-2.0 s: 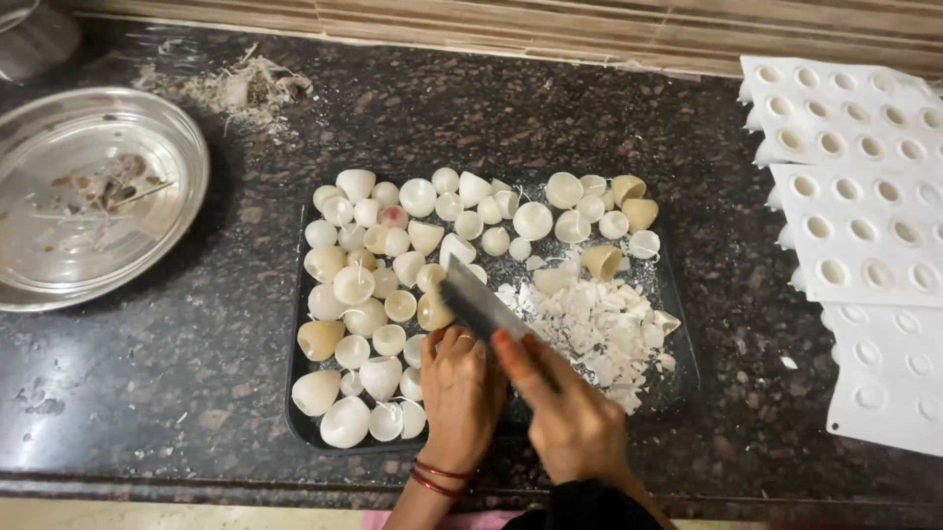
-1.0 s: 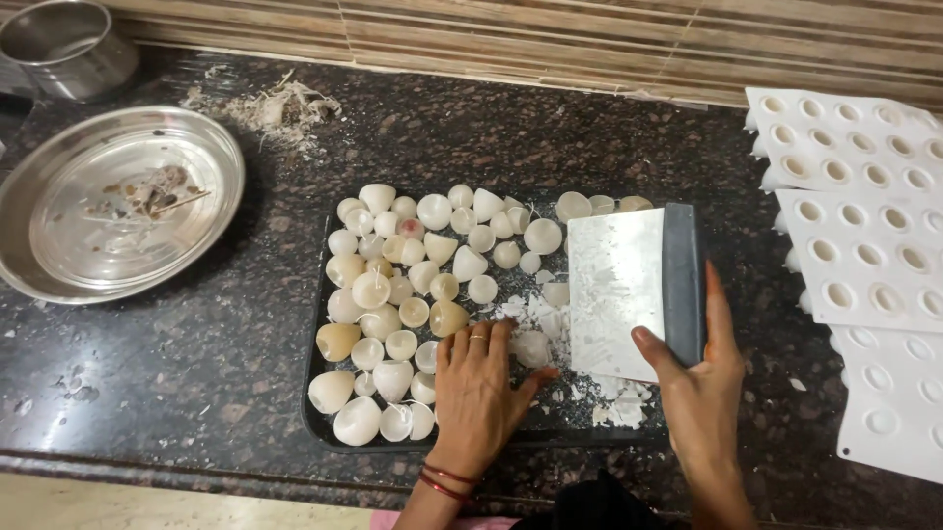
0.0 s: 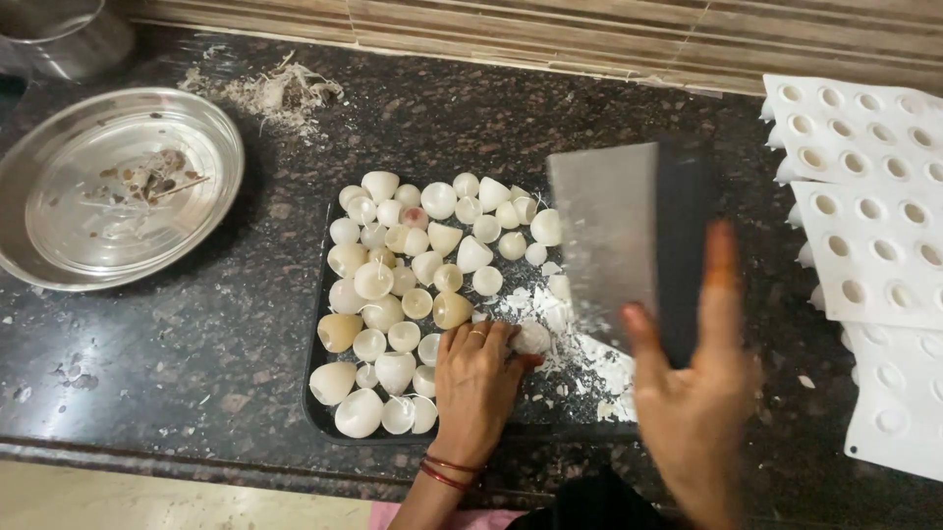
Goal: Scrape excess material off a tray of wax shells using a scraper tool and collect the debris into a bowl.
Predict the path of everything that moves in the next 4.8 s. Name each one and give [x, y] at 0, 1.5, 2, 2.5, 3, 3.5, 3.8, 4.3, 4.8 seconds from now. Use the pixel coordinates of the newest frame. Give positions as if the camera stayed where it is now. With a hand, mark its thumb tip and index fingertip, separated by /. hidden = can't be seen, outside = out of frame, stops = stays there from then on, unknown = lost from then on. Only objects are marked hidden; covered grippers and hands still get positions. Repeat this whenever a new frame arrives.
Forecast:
metal scraper with dark handle: [626, 247] [568, 270] [567, 280] [602, 273] [630, 278] [625, 276] [621, 263] [544, 279] [679, 263]
left hand: [532, 357]/[512, 336] [516, 353]/[513, 323] [508, 358]/[516, 325] [528, 360]/[521, 322] [521, 358]/[512, 334] [524, 360]/[525, 325] [539, 373]/[518, 333] [533, 368]/[519, 337] [529, 370]/[519, 339]
right hand: [615, 303]/[685, 223] [578, 322]/[620, 240] [581, 323]/[626, 243] [615, 318]/[667, 241] [636, 325]/[700, 247] [629, 321]/[704, 242] [629, 317]/[701, 231] [566, 337]/[592, 269] [634, 327]/[739, 291]

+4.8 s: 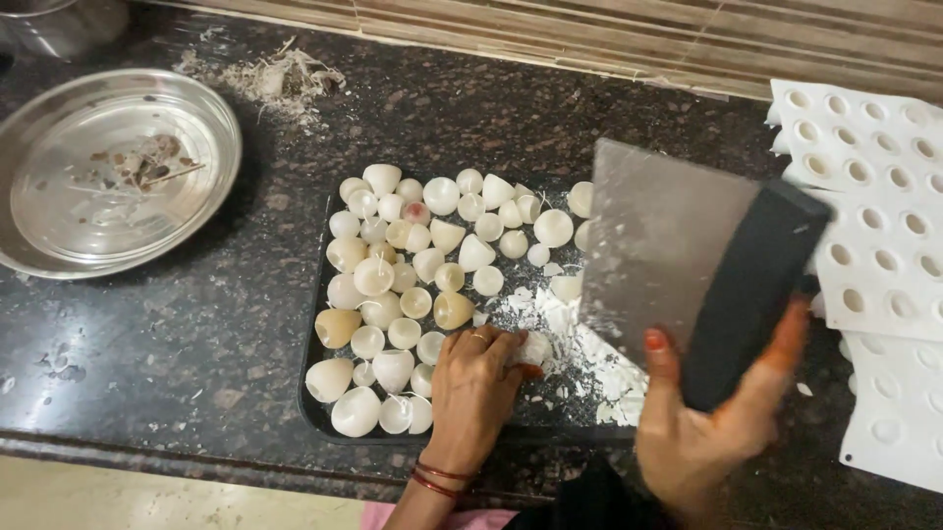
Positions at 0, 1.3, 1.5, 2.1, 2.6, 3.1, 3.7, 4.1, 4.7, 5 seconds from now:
metal scraper with dark handle: [693, 268] [644, 268] [716, 261] [721, 289] [788, 309] [796, 312] [791, 323] [762, 322] [601, 307] [689, 291]
white wax shell: [533, 347] [536, 344] [535, 343] [515, 321] stops
left hand: [531, 370]/[521, 339] [528, 366]/[516, 334] [532, 367]/[516, 333] [500, 347]/[498, 300] [557, 374]/[554, 335] [589, 391]/[579, 361] [578, 395]/[564, 368] [571, 409]/[564, 374] [532, 419]/[531, 396] [569, 416]/[553, 376]
right hand: [642, 332]/[754, 299] [640, 332]/[734, 279] [671, 330]/[788, 313] [711, 336]/[815, 278] [775, 364]/[890, 306] [785, 366]/[895, 308] [791, 376]/[880, 315] [755, 373]/[846, 309] [611, 356]/[662, 295] [679, 336]/[766, 280]

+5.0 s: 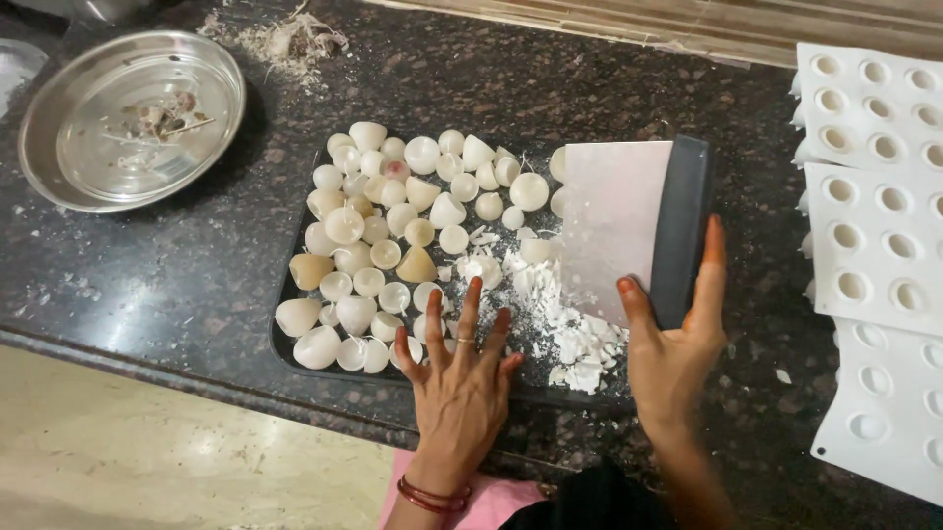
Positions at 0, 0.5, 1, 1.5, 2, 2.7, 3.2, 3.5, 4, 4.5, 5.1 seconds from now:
metal scraper with dark handle: [634, 233] [663, 241] [666, 255] [615, 289] [586, 306] [560, 266] [734, 224] [606, 255] [582, 261] [880, 224] [876, 243]
pile of white wax shavings: [564, 317] [564, 317] [564, 317] [564, 317] [564, 317] [564, 317] [564, 317] [564, 317] [564, 317] [596, 294] [576, 272]
left hand: [515, 355]/[503, 316] [541, 361]/[522, 319] [530, 340]/[503, 297] [517, 341]/[502, 309] [518, 347]/[505, 318] [514, 344]/[503, 322] [520, 349]/[519, 327] [540, 354]/[534, 328] [532, 353]/[534, 323] [568, 340]/[590, 313] [609, 346]/[630, 311]
right hand: [622, 280]/[713, 221] [646, 290]/[747, 234] [651, 300]/[748, 254] [630, 340]/[681, 274] [606, 356]/[633, 288] [584, 320]/[592, 251] [730, 283]/[844, 192] [624, 297]/[661, 216] [608, 311]/[626, 238] [844, 284]/outside [842, 307]/outside

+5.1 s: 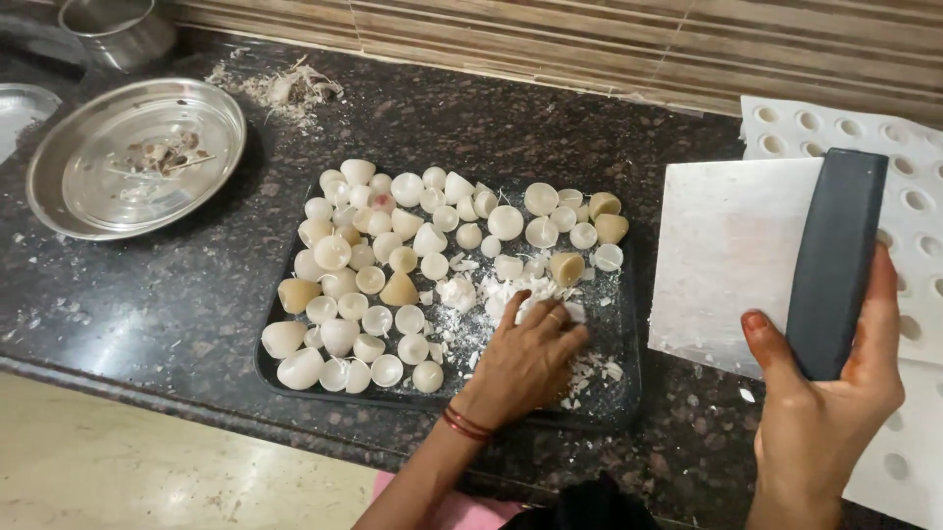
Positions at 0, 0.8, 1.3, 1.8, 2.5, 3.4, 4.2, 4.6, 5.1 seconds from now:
metal scraper with dark handle: [763, 265] [720, 285] [566, 319] [545, 291] [539, 316] [559, 275] [495, 262] [497, 265] [465, 285]
white wax shell: [458, 291] [465, 297] [428, 307] [328, 305] [390, 316] [477, 322] stops
pile of white wax shavings: [538, 299] [519, 325] [496, 336] [495, 331] [473, 271] [414, 235] stops
left hand: [567, 367]/[584, 333] [464, 303]/[463, 275] [450, 318]/[419, 280] [324, 310]/[303, 289] [400, 328]/[379, 299] [472, 340]/[472, 307] [469, 335]/[467, 310] [469, 334]/[468, 312] [461, 329]/[463, 311]
right hand: [746, 320]/[862, 244] [714, 338]/[816, 267] [593, 372]/[621, 289] [575, 330]/[578, 269] [579, 349]/[568, 302] [564, 316]/[619, 261] [494, 303]/[540, 262] [495, 315]/[531, 293] [475, 340]/[480, 311]

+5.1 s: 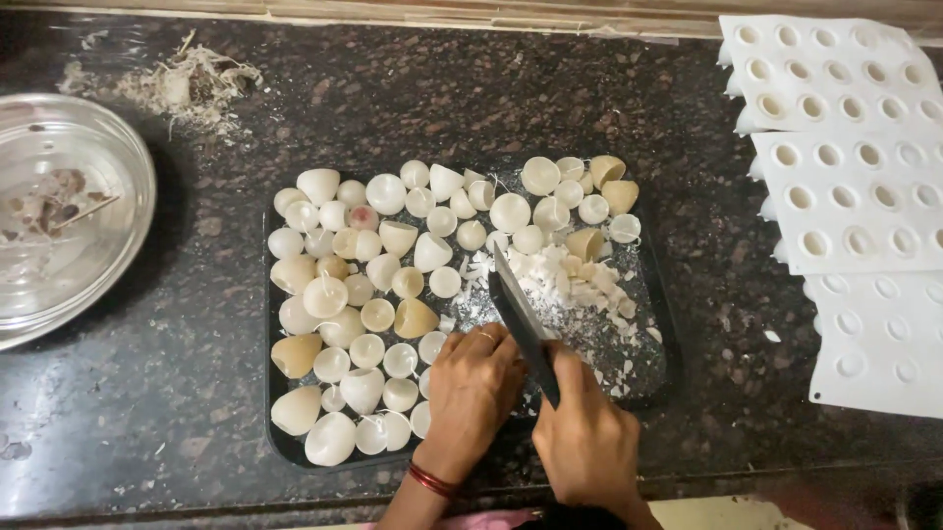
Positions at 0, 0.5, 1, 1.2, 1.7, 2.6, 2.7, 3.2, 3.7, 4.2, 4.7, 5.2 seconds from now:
metal scraper with dark handle: [520, 317] [612, 315] [594, 310] [580, 296] [478, 345] [567, 294] [551, 286] [523, 281] [615, 274] [676, 277] [622, 286] [527, 271]
left hand: [521, 363]/[519, 343] [528, 362]/[525, 343] [532, 367]/[526, 343] [540, 377]/[527, 342] [512, 372]/[517, 339] [542, 367]/[532, 334] [542, 368]/[532, 333] [527, 367]/[524, 344] [533, 364]/[534, 336] [543, 367]/[534, 336] [540, 364]/[534, 335] [543, 374]/[534, 339]
right hand: [550, 378]/[552, 347] [603, 367]/[642, 344] [586, 350]/[659, 306] [579, 347]/[638, 299] [520, 380]/[488, 360] [576, 344]/[623, 264] [564, 353]/[598, 276] [554, 352]/[562, 277] [598, 312]/[664, 221] [657, 323]/[765, 234] [626, 336]/[715, 238] [559, 368]/[552, 275]

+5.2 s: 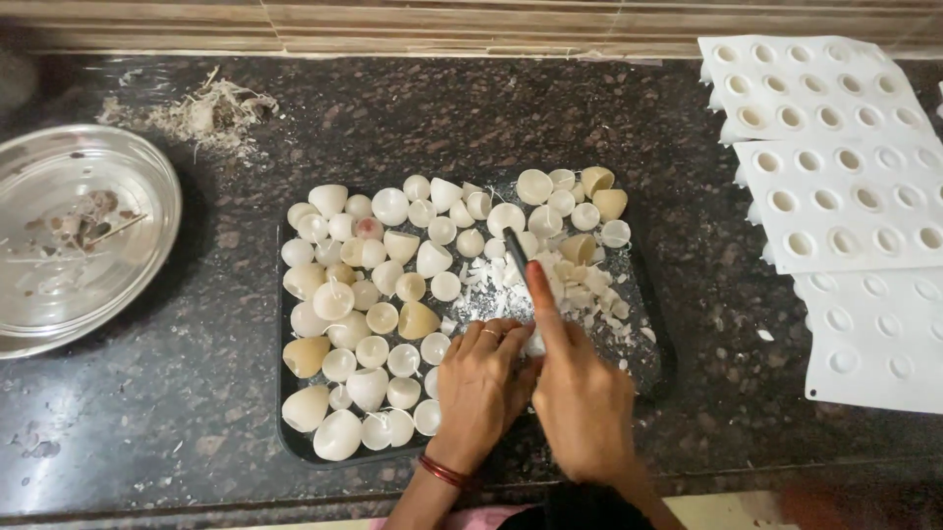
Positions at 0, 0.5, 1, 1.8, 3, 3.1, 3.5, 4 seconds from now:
metal scraper with dark handle: [519, 265] [499, 303] [578, 270] [548, 263] [500, 269] [480, 281] [477, 285] [570, 260]
left hand: [537, 361]/[527, 328] [525, 355]/[520, 334] [544, 353]/[527, 319] [543, 349]/[527, 313] [534, 363]/[515, 330] [509, 355]/[510, 326] [525, 356]/[510, 329] [544, 351]/[525, 316]
right hand: [552, 355]/[541, 267] [531, 368]/[486, 328] [590, 295]/[625, 206] [562, 312]/[593, 242] [540, 332]/[522, 271] [517, 346]/[489, 284] [491, 340]/[455, 302] [585, 290]/[613, 199]

